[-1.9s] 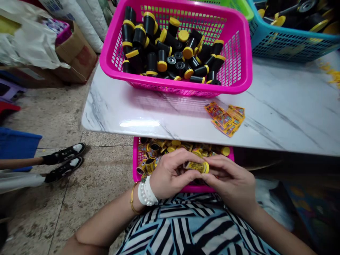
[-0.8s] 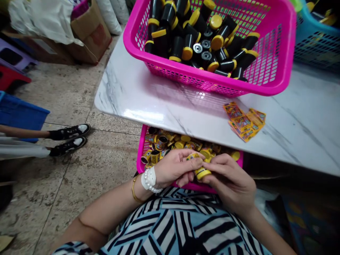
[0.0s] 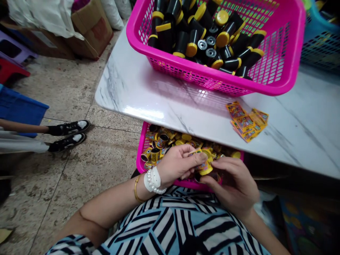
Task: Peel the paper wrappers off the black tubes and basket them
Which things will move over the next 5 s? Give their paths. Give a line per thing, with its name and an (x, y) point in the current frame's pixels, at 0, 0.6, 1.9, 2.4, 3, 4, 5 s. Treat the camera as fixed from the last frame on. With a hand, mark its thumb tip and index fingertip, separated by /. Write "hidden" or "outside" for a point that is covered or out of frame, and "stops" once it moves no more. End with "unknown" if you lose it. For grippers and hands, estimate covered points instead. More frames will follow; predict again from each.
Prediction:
yellow-capped tube in printed wrapper: (202, 162) (207, 153) (220, 171) (215, 174) hidden hidden hidden
yellow printed wrapper: hidden hidden hidden hidden (248, 116) (208, 111) (219, 116)
left hand: (212, 154)/(197, 161) (219, 156)/(208, 158) (223, 165)/(217, 164) (205, 161)/(202, 162) (231, 108)/(220, 120) (205, 100)/(203, 99) (212, 124)/(213, 117)
right hand: (203, 176)/(214, 163) (208, 164)/(215, 160) (219, 183)/(213, 179) (256, 159)/(262, 147) (244, 120)/(245, 114) (212, 107)/(209, 116) (222, 122)/(216, 139)

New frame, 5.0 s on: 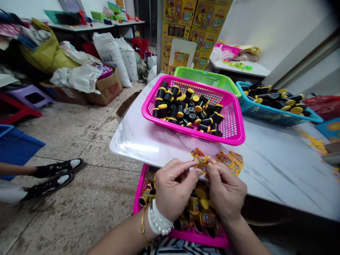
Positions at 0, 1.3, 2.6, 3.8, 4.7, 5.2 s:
black tube with yellow cap: hidden (208, 151) (205, 174) (199, 192) (193, 207) (191, 213)
yellow printed wrapper: (204, 163) (189, 152) (194, 169) (197, 192) (191, 206) (191, 212)
left hand: (200, 170)/(200, 164) (187, 149)/(182, 153) (197, 173)/(191, 158) (200, 195)/(201, 184) (196, 200)/(193, 212) (198, 207)/(199, 222)
right hand: (207, 167)/(206, 180) (210, 159)/(209, 146) (204, 184)/(206, 171) (207, 202)/(208, 191) (202, 213)/(197, 206) (201, 226)/(193, 229)

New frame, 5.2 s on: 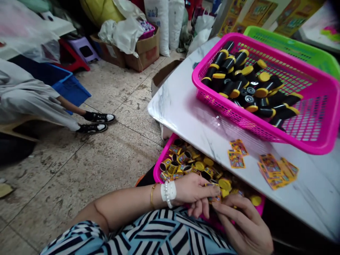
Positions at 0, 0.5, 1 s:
pink plastic basket: (205, 177) (204, 184) (180, 181)
left hand: (228, 193)/(219, 204) (172, 150)/(168, 146) (143, 169)/(142, 166)
right hand: (221, 208)/(213, 207) (250, 203)/(264, 199) (223, 193)/(220, 183)

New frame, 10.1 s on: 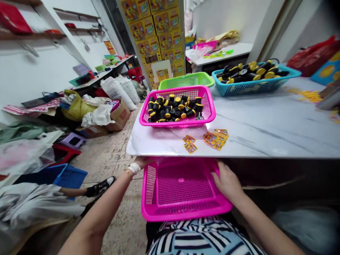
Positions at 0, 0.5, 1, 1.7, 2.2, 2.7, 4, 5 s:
yellow printed wrapper: (190, 147) (190, 149) (183, 158) (176, 159) (164, 142) (167, 138) (175, 149) (184, 157)
black tube with yellow cap: hidden hidden hidden hidden hidden (188, 115) (185, 150) (187, 157)
right hand: (215, 172)/(214, 163) (195, 147)/(196, 149) (189, 161)/(189, 157) (180, 162)/(179, 164) (182, 122)/(185, 125) (189, 118)/(187, 115) (180, 152)/(181, 146) (191, 162)/(192, 155)

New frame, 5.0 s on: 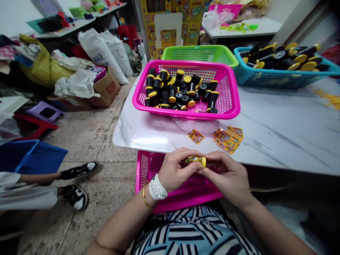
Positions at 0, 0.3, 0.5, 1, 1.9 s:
yellow printed wrapper: (194, 161) (193, 166) (185, 171) (179, 193) (182, 205)
black tube with yellow cap: (197, 161) (196, 168) (189, 172) (180, 195) (183, 208)
left hand: (202, 166)/(204, 158) (205, 171)/(201, 166) (194, 166)/(190, 175) (179, 183)/(184, 197) (180, 196)/(184, 228)
right hand: (201, 169)/(205, 161) (200, 177)/(204, 170) (193, 179)/(194, 171) (190, 208)/(188, 203) (190, 236)/(189, 241)

